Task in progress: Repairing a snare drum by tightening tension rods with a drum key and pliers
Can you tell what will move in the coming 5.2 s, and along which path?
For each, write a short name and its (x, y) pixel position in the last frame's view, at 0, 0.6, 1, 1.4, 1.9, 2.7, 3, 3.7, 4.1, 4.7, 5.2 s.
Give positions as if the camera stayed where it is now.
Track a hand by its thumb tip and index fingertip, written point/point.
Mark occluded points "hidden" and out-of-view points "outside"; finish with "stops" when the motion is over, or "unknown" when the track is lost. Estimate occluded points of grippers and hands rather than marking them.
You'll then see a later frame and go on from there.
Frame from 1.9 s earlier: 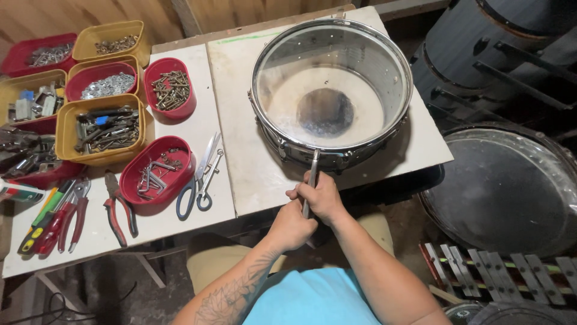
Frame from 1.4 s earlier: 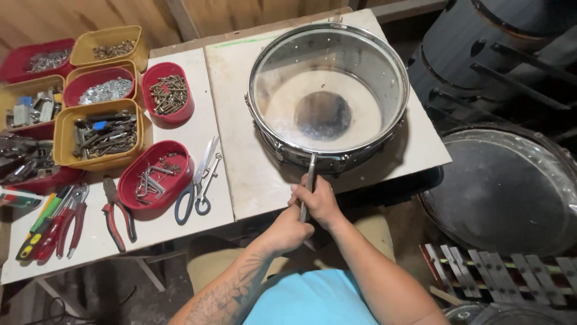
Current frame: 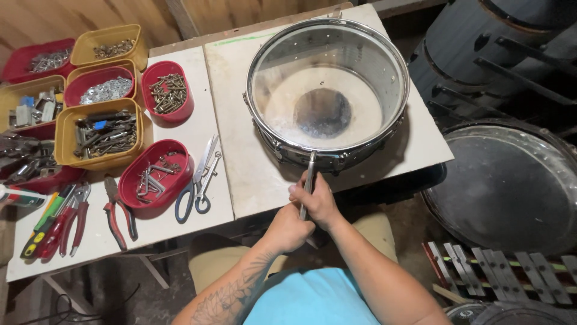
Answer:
left hand: (312, 229)/(312, 221) (313, 224)/(303, 195) (310, 226)/(300, 197) (314, 226)/(303, 201) (315, 234)/(313, 229) (303, 226)/(303, 204) (302, 223)/(303, 211) (304, 230)/(309, 210) (306, 229)/(308, 192) (303, 226)/(308, 193) (299, 225)/(307, 199)
right hand: (289, 187)/(298, 185) (292, 193)/(300, 198) (294, 194)/(302, 198) (293, 194)/(301, 197) (285, 193)/(291, 192) (283, 191)/(288, 192) (282, 192)/(285, 197) (289, 186)/(287, 190) (291, 184)/(292, 190) (292, 184)/(294, 186) (291, 182)/(294, 184)

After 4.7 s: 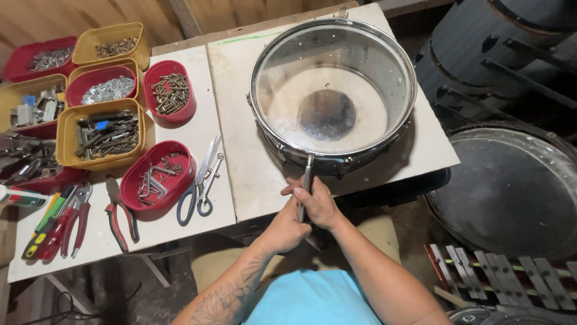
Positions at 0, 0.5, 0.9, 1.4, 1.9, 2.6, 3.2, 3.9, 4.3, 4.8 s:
chrome snare drum with clear head: (333, 94) (333, 94) (333, 94) (333, 94) (333, 94) (333, 94) (333, 94) (331, 99) (332, 112) (324, 127)
silver locking pliers: (305, 190) (305, 189) (305, 188) (305, 188) (306, 188) (306, 187) (305, 185) (236, 212) (223, 221) (210, 220)
left hand: (306, 230)/(312, 196) (302, 230)/(310, 203) (305, 230)/(313, 211) (305, 227)/(308, 213) (306, 218)/(307, 206) (302, 221)/(304, 207) (308, 231)/(313, 221) (243, 256)/(250, 224) (232, 265)/(238, 236) (225, 261)/(226, 236)
right hand: (295, 187)/(297, 189) (295, 185)/(297, 187) (292, 186)/(296, 189) (288, 185)/(294, 188) (286, 187)/(295, 188) (290, 187)/(297, 188) (293, 188)/(296, 185) (374, 149)/(383, 133) (296, 163)/(321, 168) (326, 194)/(342, 181)

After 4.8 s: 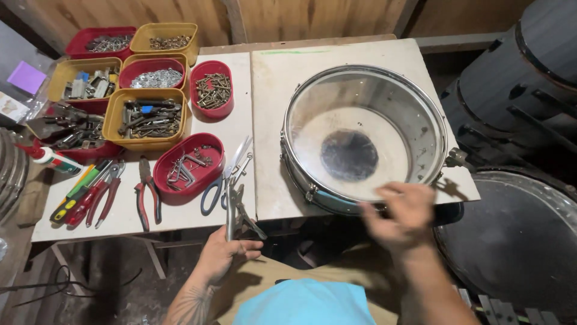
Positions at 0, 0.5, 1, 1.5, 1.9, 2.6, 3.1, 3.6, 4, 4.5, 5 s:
chrome snare drum with clear head: (363, 141) (358, 130) (341, 105) (330, 102) (329, 102) (322, 102) (318, 102) (319, 103) (321, 108) (324, 118) (335, 122)
silver locking pliers: (235, 212) (246, 204) (238, 211) (230, 214) (233, 210) (258, 216) (298, 216) (323, 200) (314, 198) (290, 207) (293, 209)
left hand: (244, 254)/(247, 230) (254, 245)/(257, 221) (247, 254)/(249, 230) (240, 258)/(242, 236) (241, 255)/(246, 230) (258, 260)/(268, 226) (298, 261)/(305, 225) (318, 238)/(328, 213) (311, 229)/(314, 199) (283, 238)/(287, 204) (284, 240)/(291, 207)
right hand: (356, 203)/(373, 193) (373, 188)/(397, 182) (294, 144)/(319, 148) (272, 130)/(296, 133) (379, 139)/(382, 130) (346, 150)/(353, 146) (331, 184)/(332, 175) (340, 154)/(339, 149) (338, 155)/(337, 155) (326, 171)/(326, 170) (330, 177)/(330, 176)

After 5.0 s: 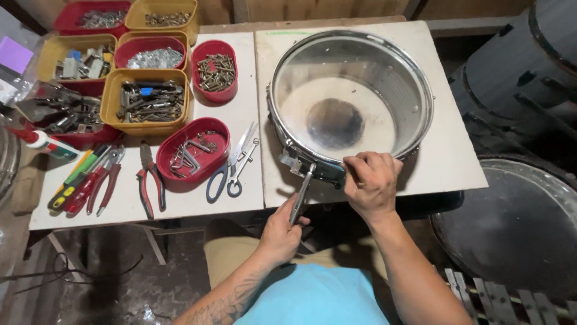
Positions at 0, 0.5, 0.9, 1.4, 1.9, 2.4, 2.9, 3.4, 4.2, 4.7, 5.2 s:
chrome snare drum with clear head: (349, 107) (358, 106) (358, 106) (358, 106) (361, 110) (364, 118) stops
silver locking pliers: (302, 196) (308, 190) (308, 188) (312, 195) (318, 197) (326, 208) (325, 210) (326, 210) stops
left hand: (293, 227)/(299, 194) (297, 223)/(308, 188) (298, 220)/(304, 192) (311, 234)/(310, 189) (315, 238)/(322, 206) (320, 250)/(324, 223) (321, 251)/(329, 226) (322, 252)/(333, 219) (323, 250)/(335, 223) (324, 249)/(332, 224) (328, 248)/(334, 230)
right hand: (343, 163)/(344, 162) (330, 189)/(332, 184) (296, 191)/(314, 190) (319, 168)/(319, 178) (353, 157)/(343, 175) (323, 203)/(336, 191) (322, 200)/(333, 191) (322, 199)/(332, 191) (323, 199)/(332, 190) (307, 228)/(316, 218) (306, 219)/(310, 215)

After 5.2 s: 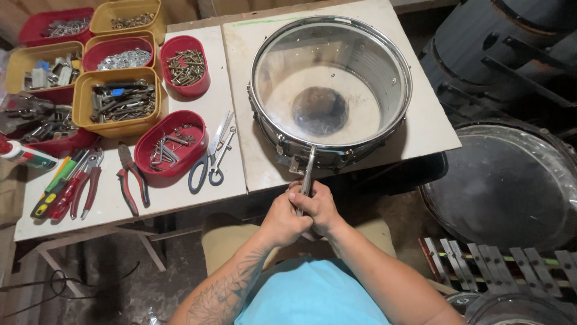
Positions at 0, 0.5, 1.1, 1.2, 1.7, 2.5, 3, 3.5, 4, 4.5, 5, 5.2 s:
left hand: (308, 218)/(312, 200) (310, 216)/(310, 201) (307, 231)/(291, 227) (306, 237)/(289, 238) (306, 236)/(289, 239) (322, 234)/(314, 219) (312, 230)/(308, 230) (315, 230)/(315, 227) (313, 227)/(312, 219) (306, 225)/(307, 216) (313, 229)/(312, 221) (317, 232)/(314, 222)
right hand: (285, 194)/(289, 191) (287, 192)/(292, 192) (286, 192)/(293, 197) (288, 191)/(299, 198) (290, 186)/(304, 196) (284, 188)/(285, 194) (283, 187)/(287, 196) (287, 187)/(293, 194) (281, 189)/(289, 191) (282, 194)/(288, 198) (286, 194)/(291, 196) (287, 194)/(296, 192)

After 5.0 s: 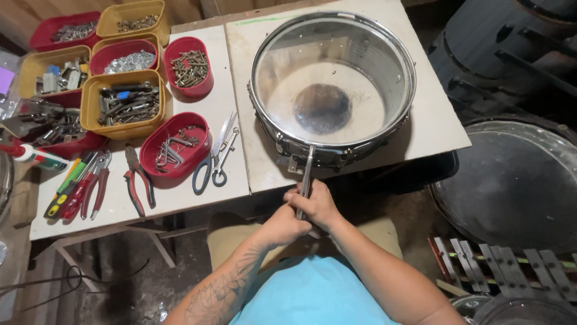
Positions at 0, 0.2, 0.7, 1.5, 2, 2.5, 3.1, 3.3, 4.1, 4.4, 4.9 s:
left hand: (315, 232)/(314, 223) (318, 235)/(316, 224) (310, 229)/(309, 203) (306, 223)/(303, 203) (302, 219)/(298, 211) (317, 227)/(299, 202) (311, 233)/(312, 215) stops
right hand: (287, 197)/(292, 198) (288, 197)/(298, 194) (292, 193)/(301, 197) (287, 192)/(297, 187) (284, 192)/(292, 187) (285, 192)/(293, 187) (290, 188)/(299, 186) (284, 206)/(297, 190) (293, 196)/(305, 194) stops

